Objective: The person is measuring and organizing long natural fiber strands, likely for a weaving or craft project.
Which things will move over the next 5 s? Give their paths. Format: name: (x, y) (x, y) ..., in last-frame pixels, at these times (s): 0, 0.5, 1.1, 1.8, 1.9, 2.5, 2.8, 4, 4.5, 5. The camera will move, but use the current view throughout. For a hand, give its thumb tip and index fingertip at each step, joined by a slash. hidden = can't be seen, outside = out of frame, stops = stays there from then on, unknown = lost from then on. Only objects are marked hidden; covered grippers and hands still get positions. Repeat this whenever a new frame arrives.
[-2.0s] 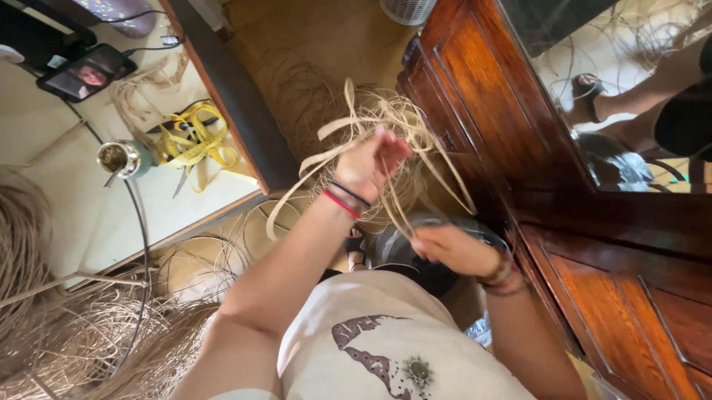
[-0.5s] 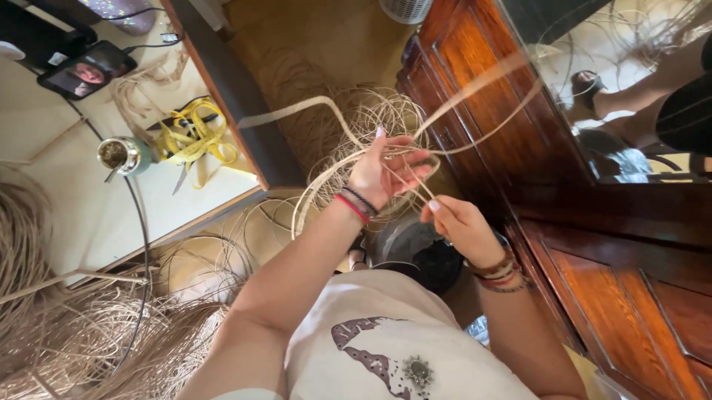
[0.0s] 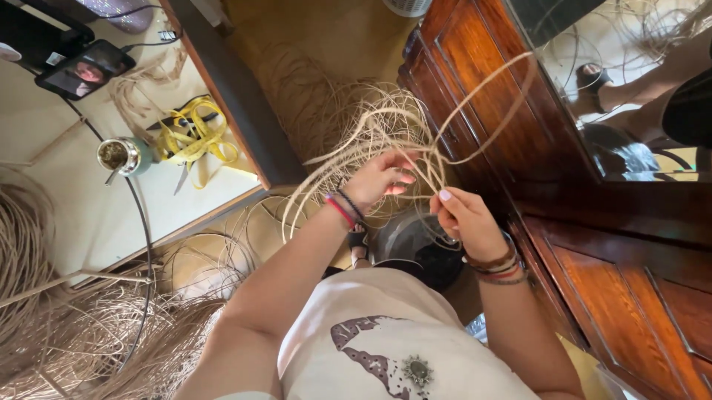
tan fiber strand: (428, 161) (416, 156) (421, 156) (426, 159) (426, 157) (422, 167) (422, 183) (413, 165) (370, 196) (233, 270)
left hand: (399, 176)/(413, 155) (417, 160)/(414, 147) (414, 156)/(413, 149) (375, 166)/(374, 157) (381, 167)/(381, 165) (407, 148)/(411, 164) (394, 119)/(394, 107) (401, 140)/(391, 133) (332, 203)/(332, 201) (208, 287)/(204, 286)
right hand: (445, 195)/(433, 212) (435, 212)/(429, 232) (437, 204)/(428, 223) (434, 198)/(428, 218) (434, 198)/(427, 218) (422, 210)/(427, 213) (425, 210)/(427, 221) (443, 200)/(430, 183) (416, 197)/(407, 204) (264, 259)/(262, 257)

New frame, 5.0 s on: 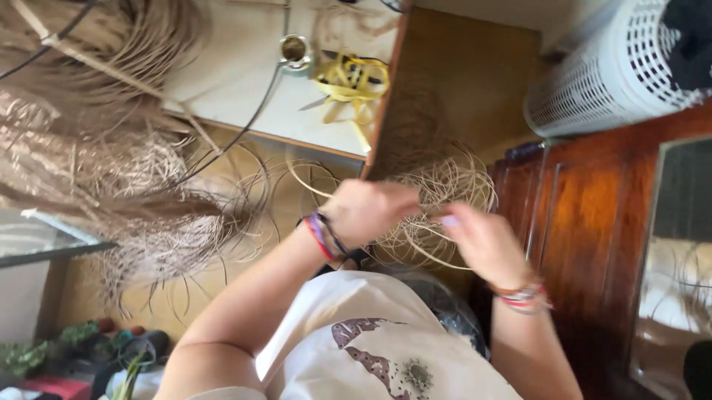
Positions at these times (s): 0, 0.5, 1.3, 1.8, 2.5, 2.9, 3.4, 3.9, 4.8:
tan fiber strand: (429, 211) (329, 197) (265, 190) (209, 183) (183, 209) (218, 215) (210, 211) (193, 195) (210, 194)
left hand: (413, 207)/(409, 204) (302, 197)/(303, 191) (212, 185)/(214, 180) (185, 185)/(187, 176) (156, 196)/(161, 185) (201, 212)/(192, 219) (187, 233)/(168, 153) (131, 207)/(128, 183) (162, 222)/(173, 211)
right hand: (453, 223)/(444, 219) (354, 203)/(349, 205) (320, 189)/(311, 191) (239, 198)/(234, 200) (208, 217)/(207, 221) (238, 214)/(231, 214) (243, 216)/(242, 211) (261, 204)/(262, 200) (255, 200)/(253, 197)

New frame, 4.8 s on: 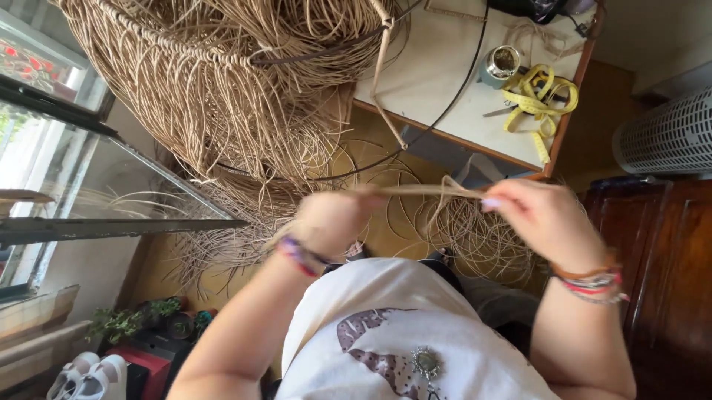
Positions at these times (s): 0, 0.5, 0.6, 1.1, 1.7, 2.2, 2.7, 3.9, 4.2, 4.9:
tan fiber strand: (428, 191) (405, 186) (389, 185) (379, 198) (373, 203) (398, 211) (385, 159) (339, 44) (315, 70) (408, 61)
left hand: (366, 212)/(373, 202) (349, 205)/(354, 190) (323, 206)/(323, 193) (331, 215)/(327, 206) (317, 202)/(324, 198) (394, 216)/(386, 212) (360, 163)/(363, 162) (396, 113)/(360, 67) (373, 87)/(352, 52) (401, 54)/(395, 50)
right hand: (490, 203)/(481, 199) (463, 194)/(455, 199) (472, 189)/(465, 192) (448, 203)/(442, 205) (436, 209)/(435, 225) (412, 206)/(409, 215) (416, 146)/(404, 159) (390, 21)/(383, 18) (384, 49)/(378, 45) (410, 83)/(421, 82)

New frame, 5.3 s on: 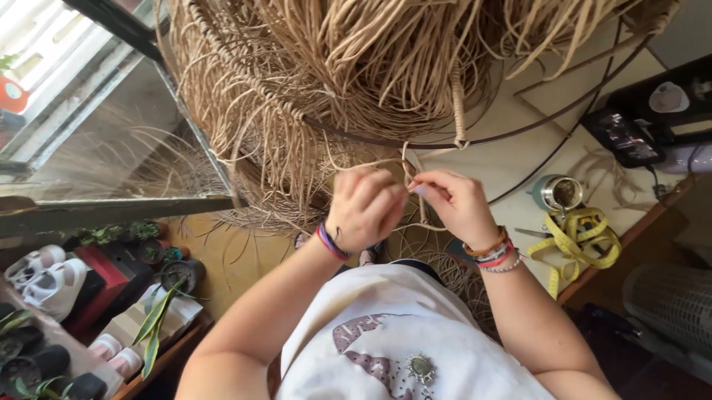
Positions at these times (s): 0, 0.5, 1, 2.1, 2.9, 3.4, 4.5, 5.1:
tan fiber strand: (407, 172) (408, 184) (412, 180) (400, 169) (394, 183) (394, 180) (392, 189) (391, 179)
left hand: (404, 192)/(403, 180) (380, 205)/(377, 217) (395, 206)/(399, 203) (403, 203)/(412, 201) (391, 241)/(380, 249) (401, 211)/(400, 219) (379, 243)/(369, 251) (369, 201)/(385, 182)
right hand: (419, 185)/(414, 180) (422, 182)/(415, 179) (425, 175)/(414, 179) (412, 184)/(403, 178) (411, 186)/(404, 182) (409, 190)/(404, 186) (404, 193)/(401, 190) (400, 193)/(397, 190)

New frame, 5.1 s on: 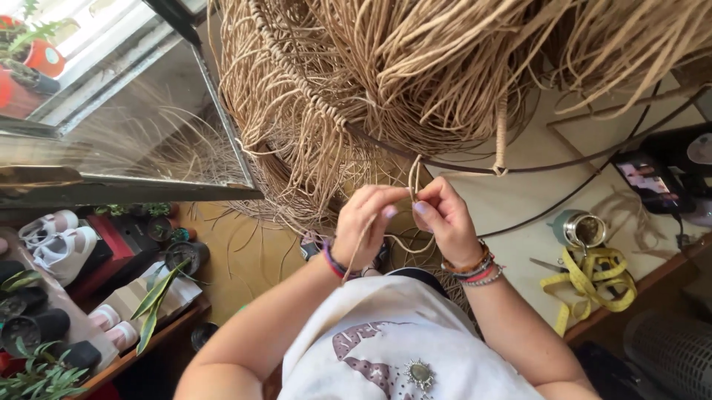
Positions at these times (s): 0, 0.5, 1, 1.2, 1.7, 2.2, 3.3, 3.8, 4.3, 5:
tan fiber strand: (413, 187) (410, 180) (411, 180) (410, 179) (396, 182) (402, 182) (346, 145) (353, 162) hidden hidden
left hand: (391, 205)/(408, 188) (349, 100)/(355, 143) (334, 79)/(343, 117) (330, 77)/(339, 118) (358, 235)/(376, 247) (411, 164)/(421, 157) (336, 158)/(339, 178) (328, 202)/(309, 205) (454, 345)/(447, 323) outside
right hand: (420, 201)/(417, 199) (427, 196)/(412, 192) (424, 203)/(407, 199) (419, 207)/(410, 196) (401, 202)/(398, 221) (396, 214)/(397, 226) (363, 204)/(360, 204) (358, 234)/(356, 230) (466, 374)/(469, 366) outside

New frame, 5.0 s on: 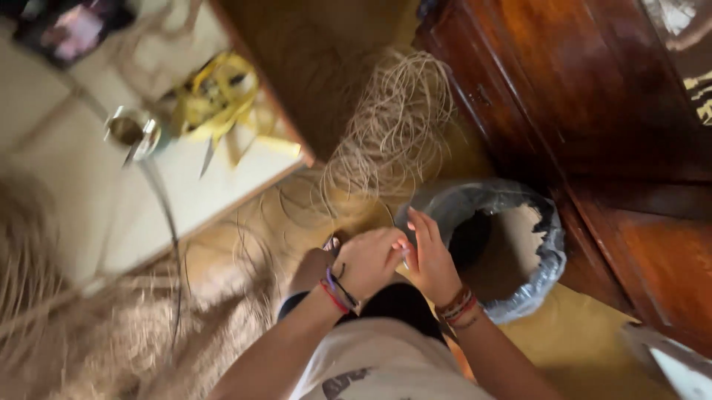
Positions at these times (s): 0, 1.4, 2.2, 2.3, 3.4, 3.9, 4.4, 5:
tan fiber strand: hidden hidden (546, 172) (558, 168) (411, 107) (481, 116) (451, 57) (423, 59)
left hand: (402, 248)/(399, 243) (463, 120)/(467, 146) (511, 194)/(509, 221) (517, 198)/(515, 209) (419, 41)/(441, 44) (411, 106)/(433, 112) (410, 117)/(429, 133) (440, 101)/(463, 119)
right hand: (408, 242)/(407, 209) (472, 123)/(474, 115) (599, 125)/(585, 121) (608, 122)/(595, 125) (460, 157)/(449, 147) outside/(551, 28) outside (477, 14)/(445, 38)

